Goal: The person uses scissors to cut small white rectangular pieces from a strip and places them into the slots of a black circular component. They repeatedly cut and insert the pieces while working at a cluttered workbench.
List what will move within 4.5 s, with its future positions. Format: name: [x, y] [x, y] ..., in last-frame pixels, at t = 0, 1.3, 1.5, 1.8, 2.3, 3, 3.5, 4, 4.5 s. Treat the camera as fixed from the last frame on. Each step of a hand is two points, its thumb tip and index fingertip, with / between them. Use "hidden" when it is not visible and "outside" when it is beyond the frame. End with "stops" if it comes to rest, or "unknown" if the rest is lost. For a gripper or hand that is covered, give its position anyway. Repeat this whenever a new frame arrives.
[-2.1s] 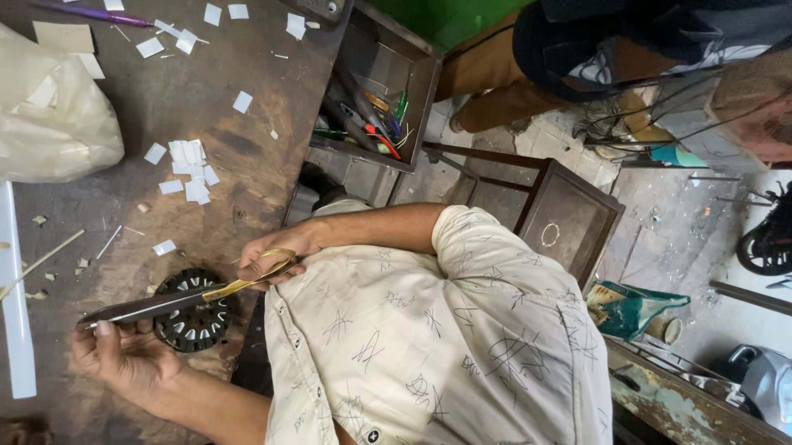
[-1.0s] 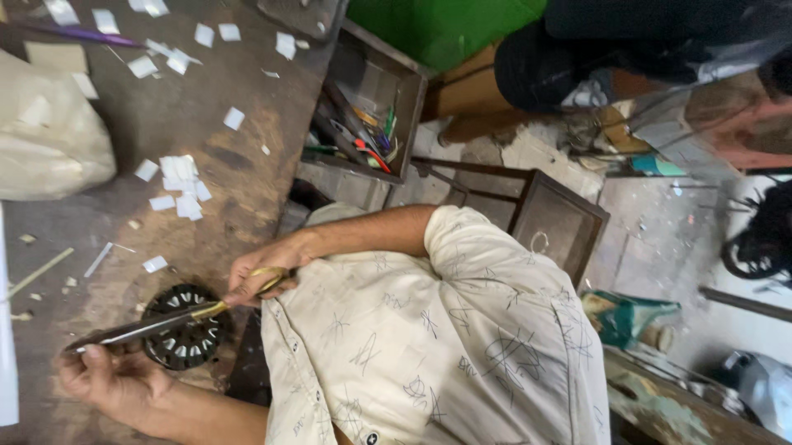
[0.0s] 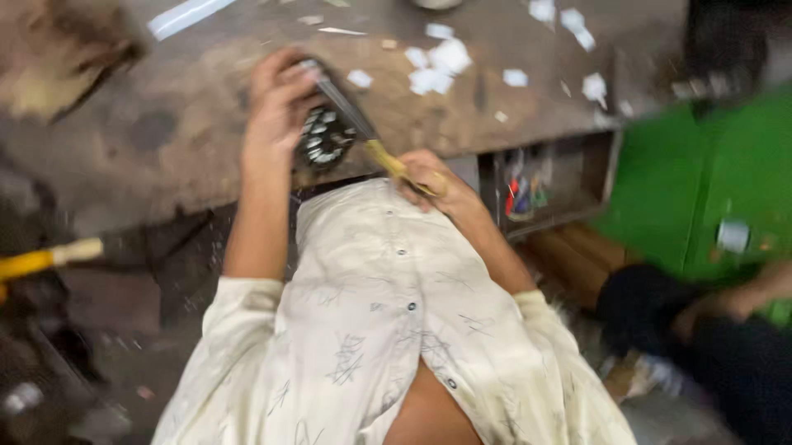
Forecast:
gold-handled scissors: [372, 145] [382, 144] [386, 143] [418, 96] [355, 104] stops
black circular slotted stator: [325, 136] [325, 136] [325, 136] [325, 136] [325, 139] [324, 136] [311, 130] [302, 134] [288, 153]
small white insulation piece: hidden [322, 64] [318, 64] [337, 83] [367, 114] [343, 150] [344, 135] [334, 135] [312, 147]
left hand: [309, 77]/[302, 55] [328, 70]/[322, 59] [326, 64]/[319, 60] [332, 69]/[328, 63] [329, 111]/[317, 81] [310, 146]/[322, 136] [306, 140]/[310, 116] [304, 143]/[300, 117] [292, 158]/[273, 127]
right hand: [410, 168]/[397, 186] [406, 181]/[413, 186] [413, 175]/[418, 182] [417, 134]/[428, 126] [364, 119]/[364, 98] [345, 158]/[349, 147] [349, 139]/[349, 142] [335, 150]/[336, 140] [322, 152]/[333, 138]

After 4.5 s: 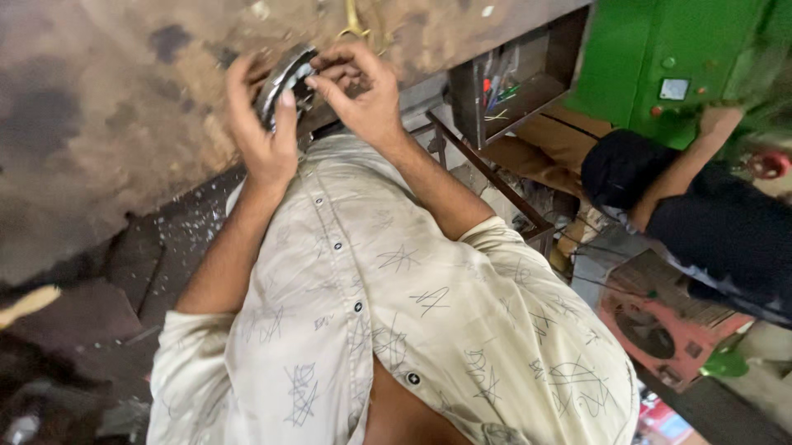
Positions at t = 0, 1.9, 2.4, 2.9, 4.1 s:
black circular slotted stator: [286, 87] [298, 87] [219, 77] stops
pile of white cut pieces: outside outside hidden hidden [508, 127]
left hand: [288, 92]/[253, 56] [269, 80]/[255, 61] [166, 53]/[148, 33] [195, 76]/[105, 71] [446, 67]/[458, 62]
right hand: [318, 77]/[328, 55] [437, 43]/[441, 19] outside unknown

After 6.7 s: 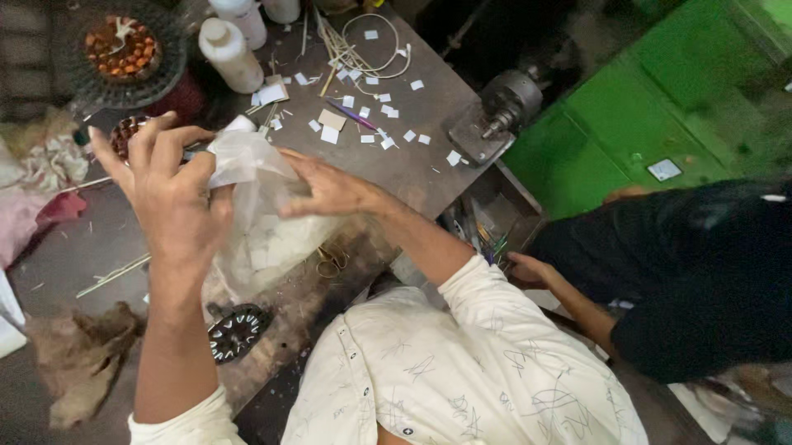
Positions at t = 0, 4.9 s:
black circular slotted stator: [235, 333] [282, 307]
left hand: [233, 177]/[230, 167] [266, 302]/[260, 295]

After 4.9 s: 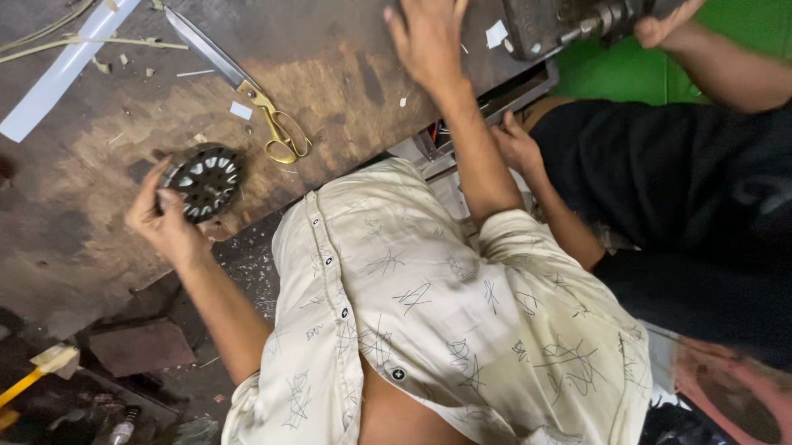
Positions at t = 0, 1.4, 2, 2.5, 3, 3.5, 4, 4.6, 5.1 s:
gold-handled scissors: [256, 96] [256, 96] [254, 88] [252, 81] [308, 100] [263, 148] [272, 148] [331, 54] [317, 75]
black circular slotted stator: [200, 183] [223, 146] [227, 154] [212, 174] [212, 174] [212, 174] [212, 174] [212, 174] [229, 166]
small white insulation piece: hidden [237, 113] [225, 119] [199, 124] [170, 113] [175, 123] [181, 127] [226, 122] [260, 119]
left hand: [173, 186]/[167, 164] [208, 138]/[208, 117] [209, 134]/[209, 118] [191, 115]/[183, 118] [170, 115]/[164, 113] [176, 122]/[166, 119] [181, 127]/[170, 122] [222, 144]/[214, 137] [204, 154]/[199, 133]

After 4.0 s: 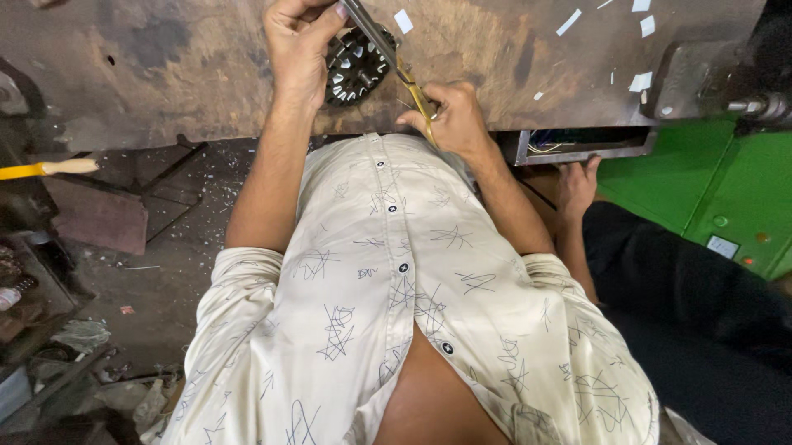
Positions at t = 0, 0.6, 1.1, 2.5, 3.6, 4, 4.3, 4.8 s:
gold-handled scissors: [406, 77] [506, 24] [497, 32] stops
black circular slotted stator: [354, 67] [354, 67] [360, 70] [361, 69] [350, 101] [340, 72] [346, 66] [364, 84]
small white insulation piece: [343, 9] [380, 30] [407, 45] [378, 47] hidden hidden hidden [387, 71]
left hand: [342, 8]/outside [377, 44]/[376, 34] [346, 46]/[350, 24] [362, 50]/[361, 38] [392, 129]/[355, 89] [373, 71]/[353, 62] [354, 45]/[338, 11] [361, 54]/[367, 33]
right hand: [397, 123]/[437, 114] [467, 79]/[484, 58] [403, 59]/[408, 43] [390, 50]/[416, 4] [402, 117]/[404, 103] [387, 51]/[388, 47] [383, 50]/[384, 45] [396, 74]/[399, 76]

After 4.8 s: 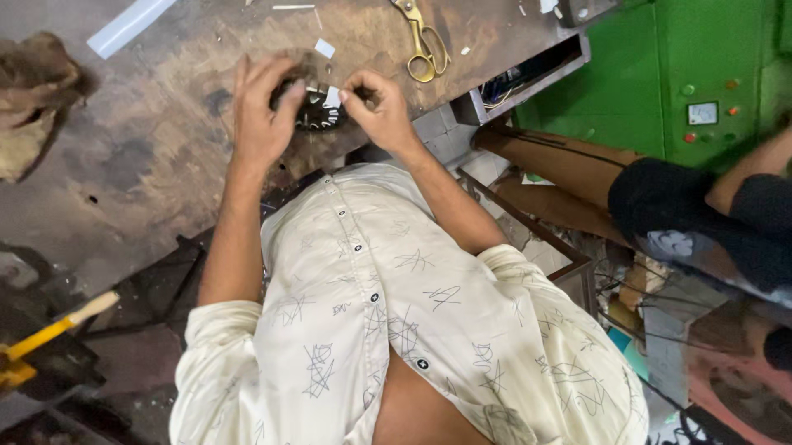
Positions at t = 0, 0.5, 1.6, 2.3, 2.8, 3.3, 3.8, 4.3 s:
gold-handled scissors: [415, 22] [412, 8] [456, 90] [455, 100] [442, 93] outside [474, 49] [474, 49]
black circular slotted stator: [317, 105] [355, 88] [355, 88] [355, 88] [355, 88] [355, 88] [338, 106] [341, 100]
small white insulation piece: [332, 96] [344, 61] [405, 50] [415, 60] [415, 49] [401, 94] [405, 109] [367, 102]
left hand: [301, 89]/[298, 67] [347, 68]/[336, 54] [401, 53]/[395, 44] [412, 64]/[408, 55] [409, 54]/[405, 44] [397, 98]/[397, 87] [326, 104]/[325, 94] [338, 107]/[334, 97]
right hand: [341, 95]/[345, 95] [423, 55]/outside [462, 147]/[470, 113] [458, 145]/[473, 117] [448, 126]/[468, 109] [441, 70]/[439, 41] [406, 123]/[409, 110] [372, 107]/[374, 111]

